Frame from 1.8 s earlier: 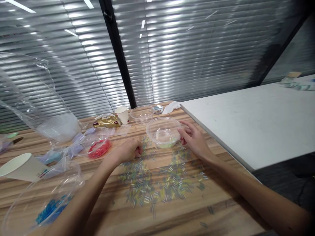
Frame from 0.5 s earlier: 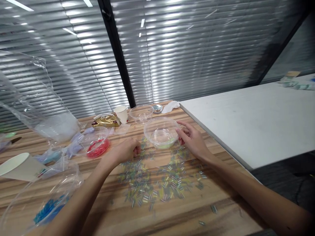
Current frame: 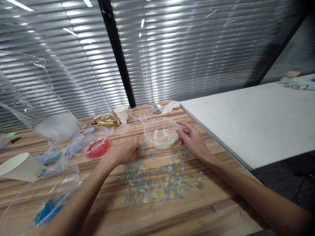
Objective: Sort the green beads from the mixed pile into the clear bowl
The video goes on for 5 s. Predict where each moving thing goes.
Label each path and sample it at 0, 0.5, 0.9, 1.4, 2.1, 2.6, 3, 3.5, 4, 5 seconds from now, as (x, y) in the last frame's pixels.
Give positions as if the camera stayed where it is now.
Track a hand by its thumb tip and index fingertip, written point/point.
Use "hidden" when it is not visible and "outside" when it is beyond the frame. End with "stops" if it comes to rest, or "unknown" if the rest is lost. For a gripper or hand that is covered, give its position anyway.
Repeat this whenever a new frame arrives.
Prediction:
clear plastic bowl with green beads: (162, 133) (162, 134) (162, 134) (162, 133) (162, 134) (162, 134) (161, 134) (160, 135) (159, 139) (162, 137)
left hand: (132, 155)/(135, 158) (132, 156)/(136, 158) (132, 157)/(135, 158) (132, 156)/(135, 157) (133, 155)/(136, 156) (133, 155)/(136, 156) (134, 153)/(136, 154) (139, 130)/(140, 126) (151, 136)/(148, 138) (138, 151)/(142, 153)
right hand: (176, 129)/(175, 124) (176, 129)/(174, 124) (176, 130)/(174, 124) (176, 129)/(174, 125) (176, 130)/(174, 125) (176, 130)/(173, 125) (176, 130)/(173, 125) (176, 131)/(173, 127) (178, 135)/(171, 132) (183, 132)/(174, 129)

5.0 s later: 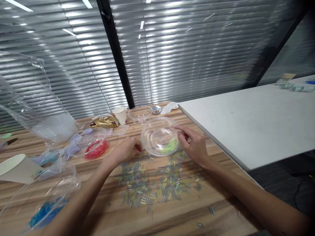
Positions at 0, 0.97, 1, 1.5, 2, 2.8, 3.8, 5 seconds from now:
left hand: (137, 152)/(141, 154) (137, 154)/(142, 155) (137, 154)/(142, 155) (136, 154)/(141, 155) (136, 148)/(140, 148) (141, 133)/(143, 131) (140, 153)/(144, 156) (144, 150)/(145, 153)

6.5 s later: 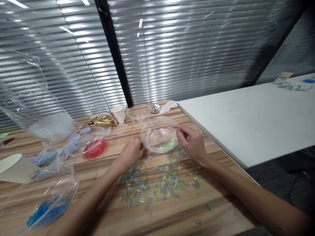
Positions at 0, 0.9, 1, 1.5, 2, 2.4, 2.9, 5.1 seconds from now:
left hand: (143, 147)/(143, 151) (142, 148)/(142, 152) (143, 148)/(142, 152) (143, 149)/(142, 151) (143, 149)/(141, 152) (142, 148)/(142, 151) (143, 148)/(142, 151) (145, 153)/(143, 153)

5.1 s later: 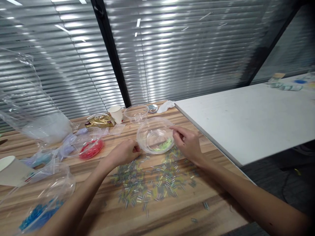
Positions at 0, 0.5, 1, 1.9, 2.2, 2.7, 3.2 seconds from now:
left hand: (142, 154)/(140, 154) (139, 155)/(135, 158) (135, 159)/(137, 161) (138, 163)/(141, 164) (140, 163)/(144, 164) (142, 165)/(144, 164) (140, 168)/(143, 169)

